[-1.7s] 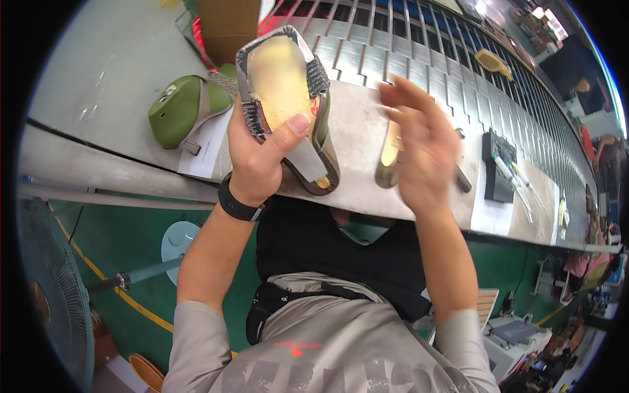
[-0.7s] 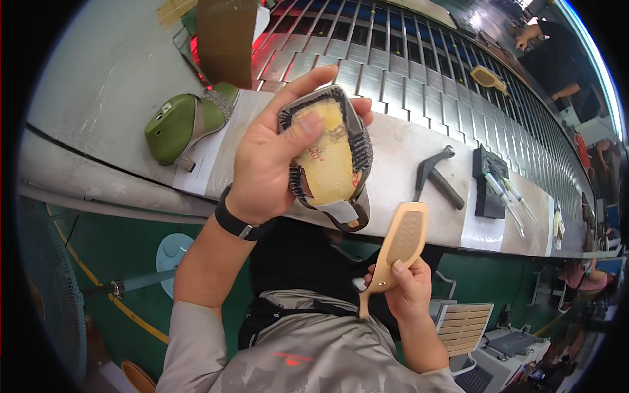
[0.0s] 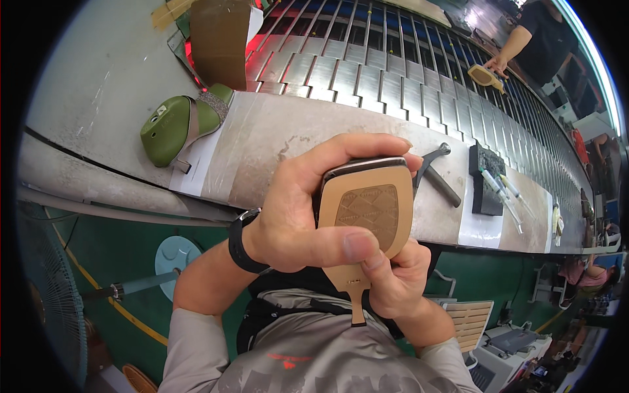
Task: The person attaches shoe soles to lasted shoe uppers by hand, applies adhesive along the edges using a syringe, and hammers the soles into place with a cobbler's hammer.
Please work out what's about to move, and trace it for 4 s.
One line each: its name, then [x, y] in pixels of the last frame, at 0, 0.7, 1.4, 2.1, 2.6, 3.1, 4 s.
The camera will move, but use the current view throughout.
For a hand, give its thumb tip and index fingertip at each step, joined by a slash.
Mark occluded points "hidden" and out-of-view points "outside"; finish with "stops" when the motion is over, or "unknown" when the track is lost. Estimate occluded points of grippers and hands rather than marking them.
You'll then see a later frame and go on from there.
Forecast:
sandal upper on green last: [339, 175] [364, 162] [371, 186] [350, 214] [326, 207] [359, 173] [363, 153]
tan sole with metallic high heel: [364, 226] [375, 227] [414, 193] [343, 260] [303, 253] [389, 158] [392, 145]
left hand: [372, 247]/[390, 136] [369, 174]/[404, 142] [393, 107]/[427, 98] [302, 229]/[319, 205] [295, 206]/[280, 178] [380, 50]/[394, 53] [402, 54]/[414, 51]
right hand: [363, 253]/[349, 249] [378, 244]/[356, 243] [431, 186]/[398, 185] [341, 275]/[354, 279] [310, 270]/[340, 274] [391, 155]/[375, 167] [386, 146]/[378, 161]

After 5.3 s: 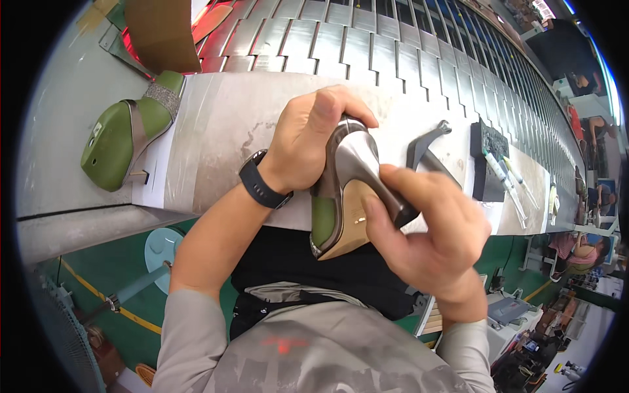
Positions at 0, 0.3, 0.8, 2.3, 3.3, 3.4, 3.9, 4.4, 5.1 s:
sandal upper on green last: [326, 196] [328, 179] [334, 182] [346, 174] [335, 174] [335, 175] [338, 174] [343, 174] [349, 175]
tan sole with metallic high heel: [358, 201] [350, 184] [351, 189] [381, 162] [372, 170] [371, 169] [375, 170] [380, 172] [383, 170]
left hand: [326, 93]/[370, 125] [308, 88]/[366, 127] [312, 90]/[365, 129] [385, 80]/[376, 101] [379, 87]/[387, 96] [377, 88]/[384, 96] [374, 148]/[385, 97] [378, 127]/[385, 92] [386, 126]/[391, 93]
right hand: [369, 193]/[386, 173] [362, 182]/[379, 156] [359, 175]/[373, 155] [365, 132]/[376, 121] [374, 149]/[373, 156] [373, 149]/[371, 154] [386, 143]/[378, 138] [368, 149]/[373, 144] [370, 154]/[377, 132]

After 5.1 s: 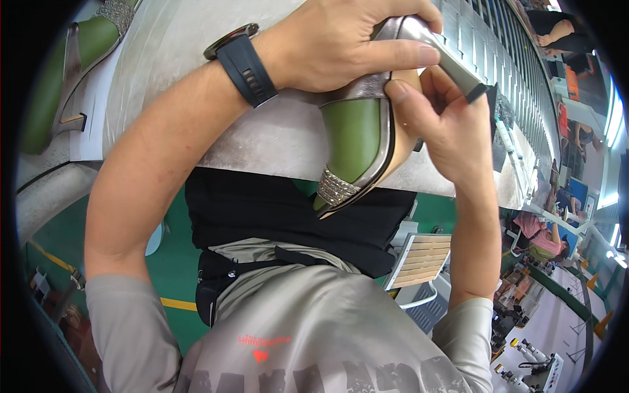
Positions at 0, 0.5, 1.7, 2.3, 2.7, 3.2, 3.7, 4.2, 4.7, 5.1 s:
sandal upper on green last: [356, 113] [353, 111] [306, 73] [316, 67] [338, 80] [336, 85] [309, 75] [315, 82] [321, 69] [355, 65]
tan sole with metallic high heel: [403, 113] [403, 108] [312, 112] [316, 103] [314, 124] [310, 130] [322, 183] [312, 145] [333, 106] [350, 120]
cobbler's hammer: [422, 134] [422, 134] [422, 134] [422, 134] [422, 134] [422, 134] [422, 134] [422, 134] [422, 134] [438, 101]
left hand: [425, 59]/[433, 24] [422, 59]/[431, 24] [298, 152]/[289, 70] [299, 148]/[298, 62] [292, 154]/[330, 79] [294, 158]/[332, 89] [299, 158]/[332, 106] [303, 155]/[299, 68] [320, 158]/[295, 44] [361, 97]/[362, 30]
right hand: [389, 90]/[397, 66] [387, 130]/[385, 87] [314, 128]/[331, 53] [316, 122]/[340, 50] [327, 137]/[346, 56] [327, 137]/[344, 66] [338, 137]/[342, 82] [330, 139]/[334, 61] [401, 88]/[433, 49] [445, 126]/[452, 91]

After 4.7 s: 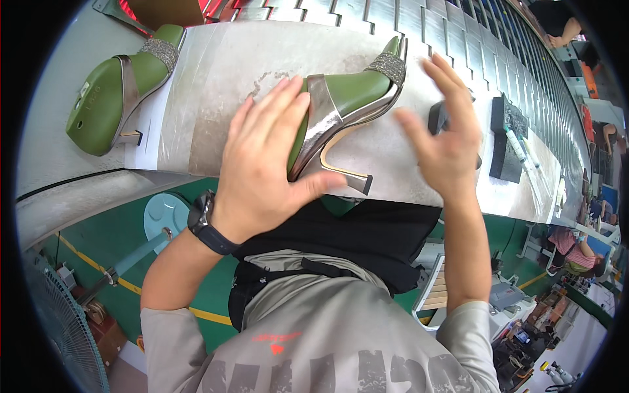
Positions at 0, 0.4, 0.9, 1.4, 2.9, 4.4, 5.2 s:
sandal upper on green last: [332, 103] [360, 97] [367, 95] [376, 99] [357, 97] [365, 61] [341, 113]
tan sole with metallic high heel: [344, 133] [360, 143] [383, 121] [389, 113] [342, 144] [385, 75] [442, 206]
cobbler's hammer: [437, 120] [444, 120] [469, 151] [474, 85] [388, 199] [447, 66] [570, 224]
left hand: [337, 175]/[310, 85] [367, 123]/[364, 67] [380, 114]/[376, 48] [364, 128]/[392, 49] [357, 108]/[353, 72] [379, 91]/[370, 5] [431, 184]/[491, 130]
right hand: [402, 112]/[426, 73] [455, 144]/[456, 109] [440, 142]/[437, 117] [447, 77]/[428, 75] [353, 187]/[367, 150] [433, 45]/[420, 47] [565, 266]/[537, 182]

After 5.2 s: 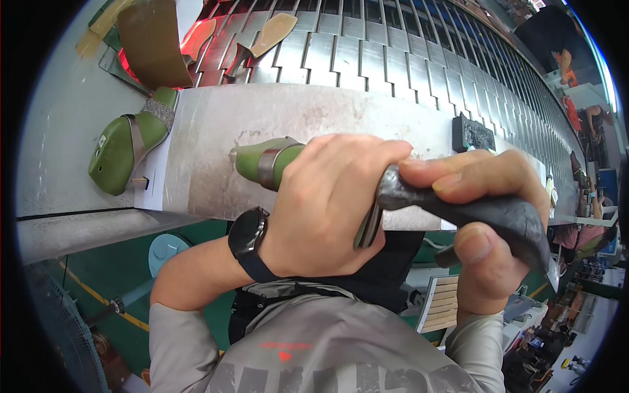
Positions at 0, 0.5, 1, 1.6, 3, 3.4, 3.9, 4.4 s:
sandal upper on green last: [283, 165] [270, 168] [262, 173] [273, 172] [274, 177] [275, 176] [278, 179] [272, 176]
tan sole with metallic high heel: [374, 224] [297, 159] [290, 159] [300, 162] [309, 170] [298, 157] [297, 155] [291, 150]
cobbler's hammer: [477, 216] [364, 261] [360, 283] [345, 275] [321, 124] [328, 124] [314, 114] [309, 110]
left hand: [370, 208]/[401, 154] [326, 221]/[286, 185] [325, 222]/[299, 194] [312, 219]/[305, 207] [313, 220]/[309, 212] [315, 218]/[310, 211] [315, 220]/[310, 211] [312, 214]/[307, 205]
right hand: [459, 254]/[446, 187] [343, 267]/[340, 243] [335, 297]/[341, 258] [311, 283]/[327, 248] [289, 127]/[297, 131] [336, 82]/[326, 106] [311, 78]/[311, 104] [290, 78]/[292, 103]

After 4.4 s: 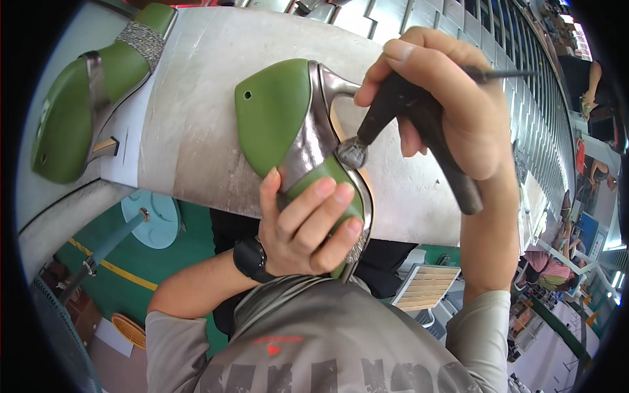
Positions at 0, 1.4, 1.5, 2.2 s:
sandal upper on green last: [305, 162] [312, 156] [316, 156] [290, 162]
tan sole with metallic high heel: [339, 133] [356, 149] [360, 151] [341, 173]
cobbler's hammer: [413, 108] [419, 317] [425, 318] [477, 176]
left hand: [348, 223]/[354, 223] [365, 230]/[361, 206] [361, 224]/[361, 206] [325, 248]/[256, 173]
right hand: [405, 46]/[382, 80] [429, 335]/[428, 297] [431, 322]/[426, 282] [482, 159]/[480, 144]

